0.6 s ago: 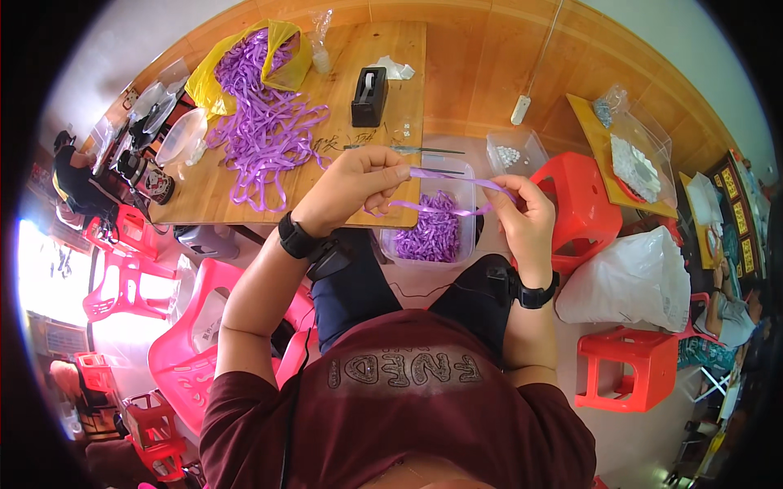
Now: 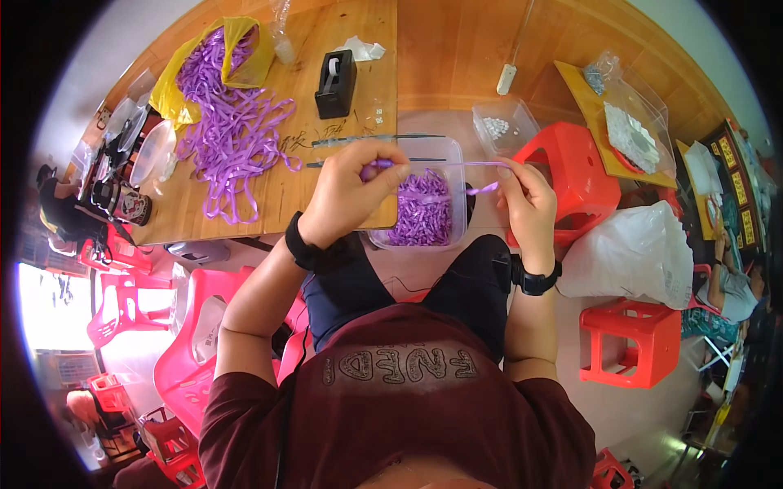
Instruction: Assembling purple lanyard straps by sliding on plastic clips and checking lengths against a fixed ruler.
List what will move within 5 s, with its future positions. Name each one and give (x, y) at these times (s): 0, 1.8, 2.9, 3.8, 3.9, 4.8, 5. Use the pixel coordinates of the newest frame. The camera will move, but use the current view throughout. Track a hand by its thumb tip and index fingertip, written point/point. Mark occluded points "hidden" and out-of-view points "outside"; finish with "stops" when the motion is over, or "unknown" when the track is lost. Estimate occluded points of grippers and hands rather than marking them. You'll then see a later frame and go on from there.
purple lanyard strap: (453, 164) (455, 163) (418, 192) (417, 211) (416, 211) (418, 219) (416, 221)
left hand: (405, 171)/(402, 166) (413, 182)/(418, 175) (409, 150)/(414, 133) (417, 264)/(420, 261) (417, 264)/(418, 266) (427, 282)/(420, 284) (423, 289)/(418, 289)
right hand: (501, 173)/(495, 166) (460, 151)/(454, 143) (418, 225)/(420, 232) (412, 293)/(417, 297) (413, 292)/(417, 296) (416, 167)/(411, 167) (417, 168)/(412, 167)

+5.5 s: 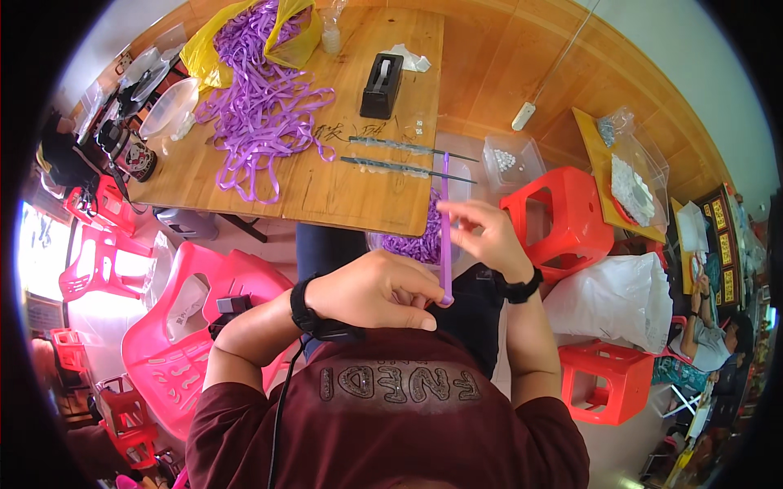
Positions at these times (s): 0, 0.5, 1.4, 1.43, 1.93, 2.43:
purple lanyard strap: (447, 230) (454, 119) (444, 177) (443, 179) (439, 191) (447, 174)
left hand: (430, 325)/(443, 303) (428, 122)/(436, 109) (443, 157)/(442, 155) stops
right hand: (453, 221)/(447, 206) (452, 121)/(459, 124) (428, 199)/(429, 201) (428, 201)/(428, 205) (428, 223)/(435, 217) (440, 183)/(446, 175)

